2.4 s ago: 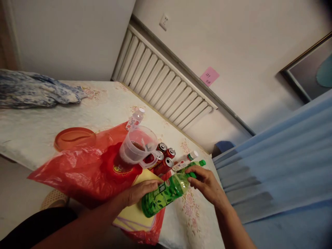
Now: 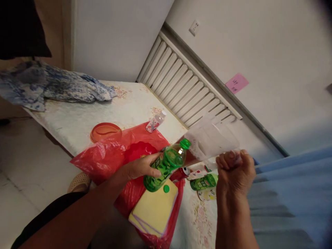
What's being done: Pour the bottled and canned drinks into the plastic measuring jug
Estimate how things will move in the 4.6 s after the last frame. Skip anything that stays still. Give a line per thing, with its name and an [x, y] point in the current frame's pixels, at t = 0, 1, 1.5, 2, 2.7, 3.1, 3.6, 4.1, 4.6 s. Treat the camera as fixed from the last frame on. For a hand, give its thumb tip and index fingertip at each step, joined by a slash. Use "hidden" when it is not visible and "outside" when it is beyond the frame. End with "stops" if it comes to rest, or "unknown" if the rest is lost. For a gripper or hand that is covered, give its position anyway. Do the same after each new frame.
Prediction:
green tea bottle: [166, 165] [160, 158] stops
plastic measuring jug: [209, 140] [208, 178] [207, 177] [207, 176] [207, 174] stops
left hand: [160, 175]/[171, 160] [155, 166]/[163, 152] [154, 166]/[162, 152] [155, 167]/[163, 153] [154, 167]/[163, 153] [154, 167]/[163, 153] [157, 167]/[164, 154] stops
right hand: [239, 149]/[237, 159] [246, 163]/[247, 180] [236, 156]/[240, 172] [232, 152]/[238, 167] [229, 150]/[234, 163] [229, 150]/[233, 163] [228, 149]/[233, 161] stops

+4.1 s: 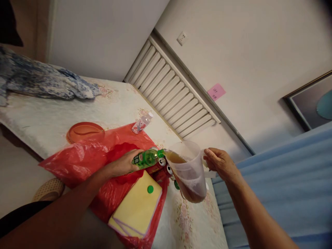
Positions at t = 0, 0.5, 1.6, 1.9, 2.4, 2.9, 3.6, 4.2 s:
green tea bottle: [145, 160] [145, 159] [145, 159] [145, 160] [145, 160] [145, 161] [144, 160] [138, 144]
plastic measuring jug: [189, 172] [189, 172] [189, 172] [189, 172] [189, 172] [189, 172] [178, 165] [171, 160]
left hand: [142, 167]/[148, 156] [141, 168]/[147, 157] [140, 168]/[147, 157] [140, 167]/[147, 157] [137, 167]/[146, 158] [136, 168]/[146, 158] [138, 169]/[145, 160] [135, 153]/[136, 137]

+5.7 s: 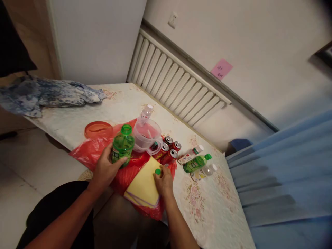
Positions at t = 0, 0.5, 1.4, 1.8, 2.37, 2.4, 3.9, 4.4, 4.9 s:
green tea bottle: [123, 147] [158, 187] [187, 230] [186, 227] [180, 220] [180, 220] [190, 212] [201, 214] [220, 203]
green bottle cap: [158, 172] [175, 182] [211, 215] [208, 215] [195, 201] [195, 202] [202, 197] [217, 200] [236, 197]
left hand: [128, 155]/[118, 142] [160, 197]/[154, 176] [175, 235]/[180, 206] [174, 236]/[179, 207] [174, 235]/[180, 206] [175, 235]/[180, 206] [182, 226]/[184, 199] [183, 213]/[184, 192] [159, 175]/[158, 174]
right hand: [156, 174]/[159, 167] [176, 186]/[174, 179] [217, 222]/[211, 213] [210, 222]/[207, 213] [213, 224]/[210, 205] [214, 224]/[210, 206] [193, 227]/[196, 203] [201, 218]/[204, 204] [220, 204]/[223, 199]

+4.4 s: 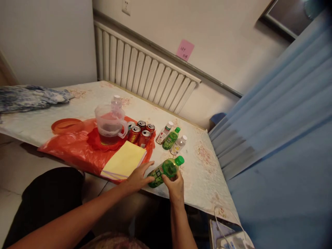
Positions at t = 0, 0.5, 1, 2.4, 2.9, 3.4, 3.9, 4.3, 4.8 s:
green tea bottle: [164, 172] [188, 163] [189, 150] [188, 148] stops
green bottle cap: [180, 160] [202, 156] [198, 144] [196, 141] stops
left hand: [152, 177]/[154, 162] [134, 155]/[134, 155] stops
right hand: [163, 175]/[168, 165] [187, 164]/[191, 161] [187, 152]/[191, 149] [181, 156]/[186, 154] stops

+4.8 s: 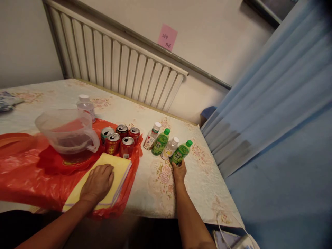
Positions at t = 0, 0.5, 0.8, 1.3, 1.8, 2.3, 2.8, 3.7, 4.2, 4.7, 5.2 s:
green tea bottle: [181, 153] [179, 153] [136, 152] stops
clear bottle with pink-white label: [86, 110] [86, 110] [86, 110] [86, 110] [86, 110] [86, 110] [86, 110] [96, 105] [121, 151] [103, 182] [102, 183]
white bottle cap: [84, 98] [84, 98] [84, 98] [84, 98] [84, 98] [84, 98] [84, 98] [105, 95] [138, 135] [112, 163] [110, 165]
left hand: [113, 172]/[113, 168] [112, 173]/[113, 168] [112, 173]/[114, 170] [112, 173]/[114, 172] [113, 171]/[115, 172] [109, 170]/[114, 172] [105, 175]/[112, 172] [103, 178]/[110, 175] [104, 164]/[113, 166] [90, 197]/[115, 173] [87, 199]/[111, 177]
right hand: [173, 162]/[177, 159] [173, 162]/[177, 159] [175, 163]/[182, 160] [164, 177]/[165, 173] [162, 176]/[162, 174] [161, 170]/[162, 168] [98, 110]/[95, 102] [100, 98]/[96, 93] [128, 137]/[130, 131] [101, 167]/[101, 161] [98, 169]/[104, 165]

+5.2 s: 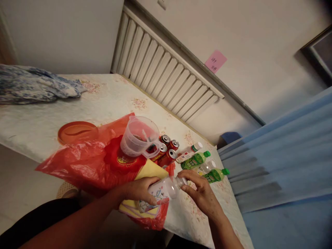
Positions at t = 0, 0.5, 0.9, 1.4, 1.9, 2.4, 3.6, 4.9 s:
plastic measuring jug: [139, 138] [139, 138] [139, 138] [139, 138] [139, 138] [139, 138] [205, 159] [209, 201]
clear bottle with pink-white label: [161, 192] [161, 191] [160, 191] [162, 189] [162, 189] [160, 192] [159, 184] [163, 181]
left hand: [157, 207]/[165, 186] [157, 204]/[163, 186] [156, 206]/[162, 186] [150, 209]/[164, 183] [151, 210]/[164, 181] [147, 213]/[161, 185] [149, 202]/[162, 177] [153, 195]/[166, 174]
right hand: [181, 185]/[177, 179] [178, 189]/[179, 168] [184, 181]/[182, 172] [167, 174]/[166, 173] [159, 173]/[159, 172] [161, 148]/[156, 149] [248, 151]/[252, 170] [236, 180]/[246, 198]

